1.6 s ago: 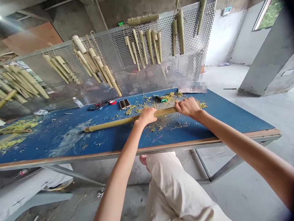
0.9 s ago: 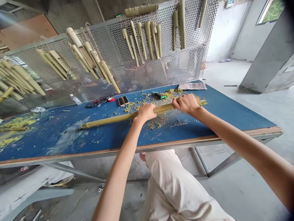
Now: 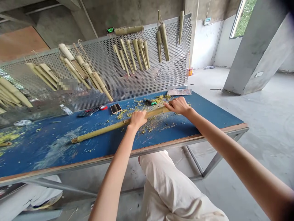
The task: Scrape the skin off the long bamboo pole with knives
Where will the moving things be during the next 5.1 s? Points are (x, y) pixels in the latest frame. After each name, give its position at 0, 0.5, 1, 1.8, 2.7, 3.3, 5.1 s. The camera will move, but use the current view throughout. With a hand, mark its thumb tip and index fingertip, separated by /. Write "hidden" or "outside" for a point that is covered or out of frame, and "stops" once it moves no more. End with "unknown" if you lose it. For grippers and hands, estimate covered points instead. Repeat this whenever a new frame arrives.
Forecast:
long bamboo pole: (130, 121) (129, 121) (127, 120) (130, 121) (131, 122) (130, 122) (132, 87)
sandpaper sheet: (167, 109) (168, 107) (173, 104) (170, 110) (169, 110) (170, 110) (195, 89)
left hand: (144, 117)/(145, 116) (144, 117)/(145, 115) (143, 117)/(144, 115) (143, 119)/(144, 117) (144, 120)/(145, 119) (144, 120)/(145, 118) (120, 100)/(113, 104)
right hand: (164, 103)/(172, 107) (168, 101)/(173, 107) (170, 100)/(174, 104) (167, 104)/(173, 109) (166, 105)/(172, 111) (167, 106)/(173, 110) (203, 85)/(190, 88)

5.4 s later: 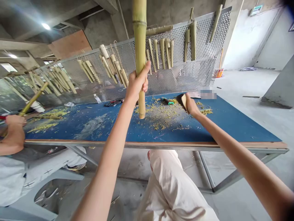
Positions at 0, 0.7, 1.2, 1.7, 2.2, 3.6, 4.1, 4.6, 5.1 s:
long bamboo pole: (141, 52) (121, 89) (135, 100) (132, 102) (130, 107) (130, 107) (132, 108) (129, 108) (132, 111)
sandpaper sheet: (182, 101) (163, 115) (164, 122) (163, 124) (160, 117) (159, 123) (159, 125) (160, 125) (178, 102)
left hand: (150, 62)/(144, 79) (136, 88)/(135, 97) (142, 97)/(140, 105) (139, 100)/(139, 108) (138, 102)/(138, 109) (137, 103)/(136, 111) (138, 104)/(137, 112) (136, 105)/(135, 112) (134, 105)/(134, 112)
right hand: (187, 92)/(181, 104) (160, 103)/(160, 118) (160, 121)/(162, 124) (159, 125)/(163, 126) (161, 120)/(165, 118) (154, 121)/(162, 124) (155, 123)/(164, 126) (156, 124)/(167, 126) (176, 102)/(182, 104)

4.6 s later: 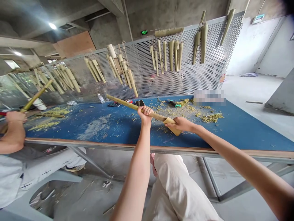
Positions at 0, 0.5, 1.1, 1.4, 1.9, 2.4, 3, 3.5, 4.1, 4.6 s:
long bamboo pole: (136, 108) (139, 111) (144, 104) (146, 105) (147, 105) (151, 104) (164, 100) (178, 116) (171, 121) (172, 120)
sandpaper sheet: (173, 126) (190, 104) (204, 103) stops
green and black utility knife: (175, 104) (175, 104) (175, 104) (171, 103) (175, 99) (182, 92) (201, 72) (183, 95) (220, 96) hidden
left hand: (143, 105)/(142, 112) (141, 105)/(141, 113) (149, 102)/(148, 110) (150, 103)/(149, 110) (151, 101)/(150, 109) (152, 96)/(152, 105) (151, 109)/(148, 107) (164, 120)/(159, 117) (165, 123)/(158, 122) (165, 122)/(158, 121)
right hand: (165, 125)/(176, 128) (186, 103)/(192, 106) (176, 105)/(174, 104) (173, 106)/(174, 103) (179, 96)/(179, 101) unknown

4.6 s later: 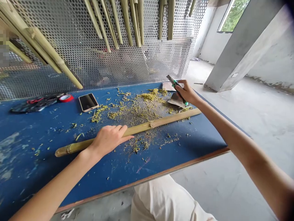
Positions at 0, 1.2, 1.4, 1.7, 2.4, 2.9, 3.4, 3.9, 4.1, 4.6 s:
long bamboo pole: (142, 128) (142, 122) (141, 119) (141, 117) (142, 117) (141, 116) (141, 116) (146, 118) (145, 119) (140, 115)
green and black utility knife: hidden (192, 93) (192, 94) (192, 93) (192, 94) (190, 95) (188, 98) (187, 102) (188, 101) (193, 94)
left hand: (134, 135)/(123, 133) (121, 132)/(124, 127) (121, 132)/(124, 122) (119, 129)/(121, 117) (116, 126)/(115, 125) (116, 127)/(117, 120) (117, 126)/(116, 119) (69, 106)/(92, 110) (111, 125)/(112, 125) (115, 128)/(118, 121)

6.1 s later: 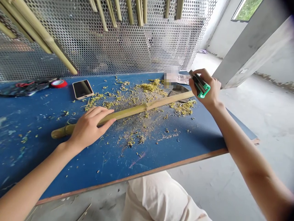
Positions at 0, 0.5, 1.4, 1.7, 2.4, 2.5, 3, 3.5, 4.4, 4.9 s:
long bamboo pole: (139, 109) (140, 111) (139, 109) (138, 107) (139, 115) (140, 117) stops
green and black utility knife: (199, 84) (198, 85) (196, 87) (195, 88) (190, 99) (194, 98) (200, 102) (200, 104) (197, 101) (192, 95)
left hand: (115, 119)/(117, 113) (118, 121)/(118, 118) (115, 118)/(117, 114) (116, 118)/(116, 109) (117, 122)/(118, 117) (118, 124)/(119, 118) (119, 123)/(119, 122) stops
right hand: (191, 80)/(192, 75) (189, 80)/(189, 75) (187, 82)/(186, 78) (185, 84)/(185, 80) (174, 94)/(171, 92) (178, 94)/(172, 97) (178, 99)/(174, 105) (175, 101)/(173, 106) (176, 100)/(174, 106) (167, 100)/(170, 103)

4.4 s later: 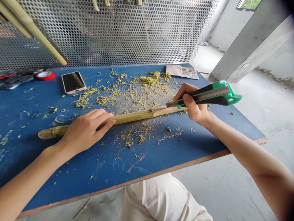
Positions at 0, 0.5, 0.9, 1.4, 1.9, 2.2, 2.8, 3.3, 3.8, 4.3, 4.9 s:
green and black utility knife: (207, 96) (200, 90) (201, 80) (201, 80) (201, 79) (206, 87) (192, 73) (201, 80) (192, 73) (202, 80) (201, 79)
right hand: (182, 95)/(177, 102) (170, 96)/(172, 98) (177, 88)/(174, 93) (179, 89)/(176, 88) (180, 85)/(175, 91) (178, 87)/(177, 96) (174, 88)/(177, 86) (172, 90)/(180, 90) (174, 90)/(176, 85) (171, 92)/(178, 88) (171, 90)/(175, 92)

